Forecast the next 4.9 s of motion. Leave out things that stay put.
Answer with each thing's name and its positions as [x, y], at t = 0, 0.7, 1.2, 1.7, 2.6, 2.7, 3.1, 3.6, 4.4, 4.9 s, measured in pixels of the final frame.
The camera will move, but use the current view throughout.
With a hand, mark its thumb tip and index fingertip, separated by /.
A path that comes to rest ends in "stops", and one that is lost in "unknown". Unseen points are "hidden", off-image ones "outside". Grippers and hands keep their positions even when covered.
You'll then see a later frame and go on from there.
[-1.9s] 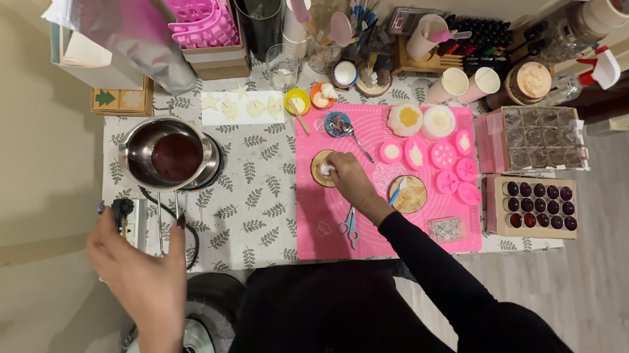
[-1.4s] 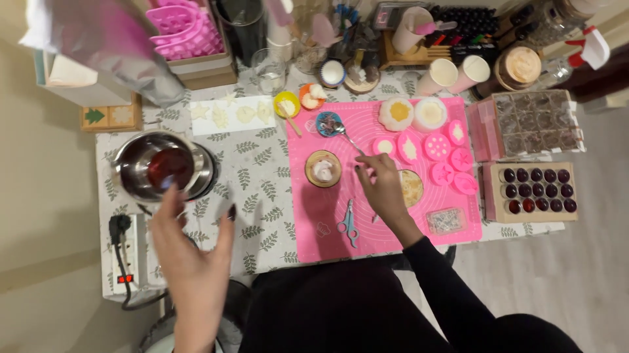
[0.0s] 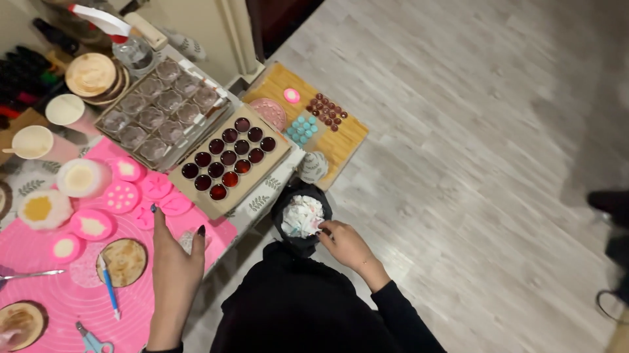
clear plastic box of wicks: [189, 241] [189, 241] [183, 273] [166, 234] [176, 234] [181, 232] [160, 234] [157, 236] [163, 235] [192, 250]
small candle wick: hidden hidden hidden hidden hidden hidden hidden hidden [178, 204] [197, 200]
left hand: [199, 234]/[153, 210] [133, 277]/[65, 281] [97, 263]/[68, 248] [135, 232]/[184, 209] [139, 221]/[187, 201] [131, 221]/[173, 196] [110, 227]/[146, 196] [113, 230]/[146, 199] [124, 228]/[154, 200] [172, 248]/[184, 249]
right hand: [320, 234]/[319, 229] [201, 186]/[196, 175] [198, 285]/[172, 257] [171, 256]/[152, 210] [147, 209]/[143, 188] [157, 229]/[153, 219] [157, 231]/[157, 223] [148, 254]/[142, 243] [192, 202]/[184, 198] [209, 201]/[206, 195]

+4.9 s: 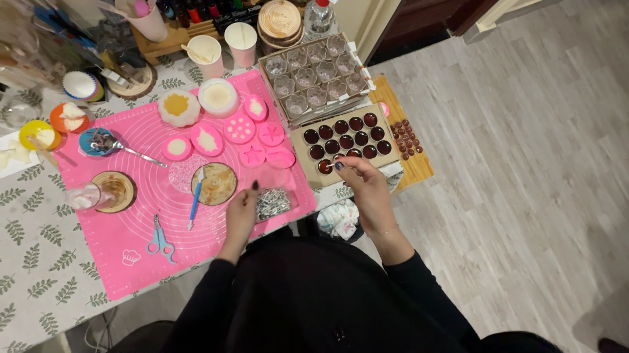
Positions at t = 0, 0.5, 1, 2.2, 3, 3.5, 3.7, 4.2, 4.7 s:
small candle wick: [331, 165] [324, 176] [330, 183] [345, 182] [375, 127] [374, 125] stops
left hand: [255, 192]/[259, 197] [283, 189]/[288, 174] [318, 189]/[326, 180] [330, 185]/[338, 178] [247, 194]/[228, 183] [248, 195]/[229, 183] [249, 192]/[230, 178] [248, 191]/[249, 191] [230, 171]/[244, 173]
right hand: [340, 171]/[336, 164] [335, 175]/[326, 171] [334, 181]/[324, 181] [349, 178]/[342, 178] [379, 126]/[378, 123] [378, 125]/[379, 121] [387, 118]/[388, 114] [386, 168]/[387, 163] [305, 187]/[299, 178]

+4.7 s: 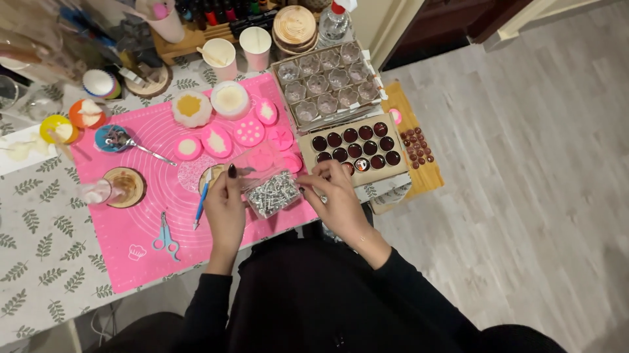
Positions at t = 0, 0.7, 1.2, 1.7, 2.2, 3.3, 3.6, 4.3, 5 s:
clear plastic box of wicks: [272, 193] [286, 197] [297, 189] [278, 186] [266, 186] [289, 183] [294, 187] [296, 187] [281, 184]
small candle wick: hidden hidden [318, 172] [342, 150] [321, 140] stops
small candle wick: hidden hidden hidden hidden hidden hidden hidden [315, 173] [338, 132]
left hand: [232, 171]/[247, 173] [261, 163]/[273, 166] [263, 157]/[278, 163] [240, 165]/[252, 170] [227, 164]/[242, 169] [256, 158]/[270, 162] [266, 157]/[278, 161] [262, 161]/[277, 165] [244, 162]/[259, 166]
right hand: [306, 192]/[301, 182] [300, 185]/[302, 178] [324, 177]/[322, 171] [345, 154]/[346, 149] [324, 141]/[325, 137] [322, 176]/[319, 164] [311, 177]/[310, 169] [319, 181]/[320, 174] [342, 132]/[343, 130]

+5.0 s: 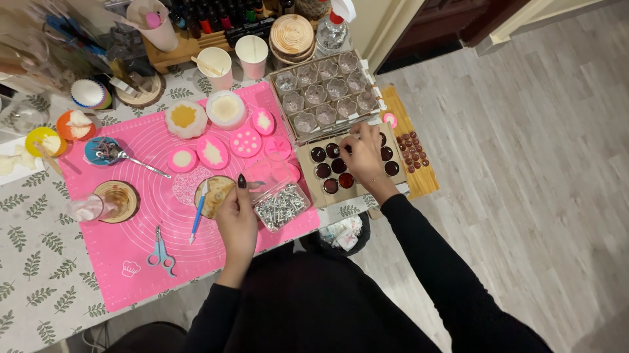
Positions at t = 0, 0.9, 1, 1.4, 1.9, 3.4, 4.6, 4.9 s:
clear plastic box of wicks: [281, 205] [279, 204] [281, 204] [295, 210] [299, 215] [292, 197] [312, 203] [304, 194]
small candle wick: hidden hidden hidden hidden hidden hidden [339, 186] [372, 153]
left hand: [243, 183]/[258, 186] [242, 181]/[257, 184] [243, 181]/[258, 184] [262, 181]/[278, 186] [270, 184]/[284, 190] [252, 175]/[271, 181] [274, 177]/[292, 183] [264, 173]/[281, 177]
right hand: [341, 149]/[342, 147] [343, 148]/[344, 145] [352, 140]/[353, 136] [315, 198]/[315, 189] [321, 205]/[320, 197] [353, 147]/[353, 143] [346, 190]/[346, 183] [376, 156]/[375, 151]

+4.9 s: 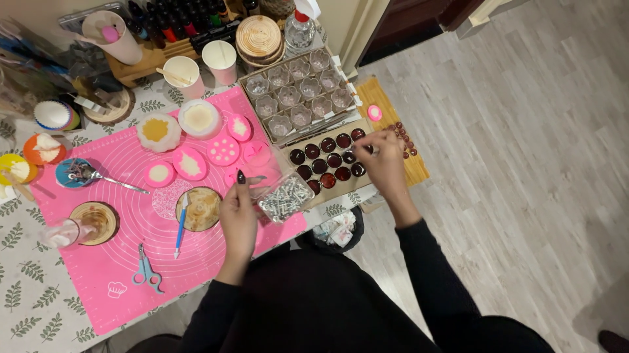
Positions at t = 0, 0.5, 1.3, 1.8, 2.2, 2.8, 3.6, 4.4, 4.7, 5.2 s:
clear plastic box of wicks: [285, 197] [277, 196] [284, 198] [274, 205] [274, 205] [270, 203] [278, 200] [261, 202] stops
small candle wick: [352, 149] [345, 137] stops
small candle wick: hidden hidden hidden hidden hidden hidden [284, 195] [302, 170] stops
left hand: [241, 180]/[261, 183] [231, 178]/[251, 180] [240, 177]/[260, 180] [239, 181]/[259, 183] [239, 183]/[258, 184] [231, 184]/[252, 183] [231, 188]/[253, 186] [210, 199]/[231, 200] [206, 197]/[230, 196] [209, 197]/[229, 207]
right hand: [358, 150]/[357, 146] [350, 139]/[349, 136] [306, 184]/[302, 175] [279, 195]/[280, 188] [278, 193]/[281, 188] [274, 193]/[278, 189] [297, 196]/[296, 188] [312, 168]/[312, 165] stops

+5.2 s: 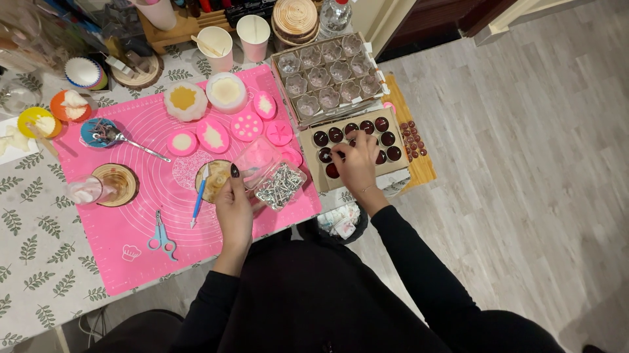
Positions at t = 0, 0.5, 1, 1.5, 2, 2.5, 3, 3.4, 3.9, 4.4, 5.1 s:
clear plastic box of wicks: [280, 185] [286, 184] [290, 184] [281, 196] [286, 216] stops
blue sculpting tool: [200, 196] [200, 196] [200, 196] [200, 196] [200, 196] [194, 195] [317, 176] [326, 170] stops
small candle wick: [328, 154] [326, 158] [326, 158] [326, 158] [326, 158] [326, 158] [337, 164] [341, 162] stops
left hand: [234, 173]/[251, 186] [241, 169]/[261, 171] [247, 170]/[265, 171] [249, 184]/[259, 191] [238, 198]/[236, 194] [196, 207]/[188, 198] [306, 186]/[303, 181] [316, 178]/[311, 176] stops
right hand: [333, 156]/[335, 152] [349, 162]/[350, 156] [347, 168]/[348, 161] [338, 159]/[340, 150] [345, 168]/[346, 158] [347, 164]/[346, 156] [341, 166]/[342, 161] [341, 166]/[341, 160] [341, 166]/[340, 162] stops

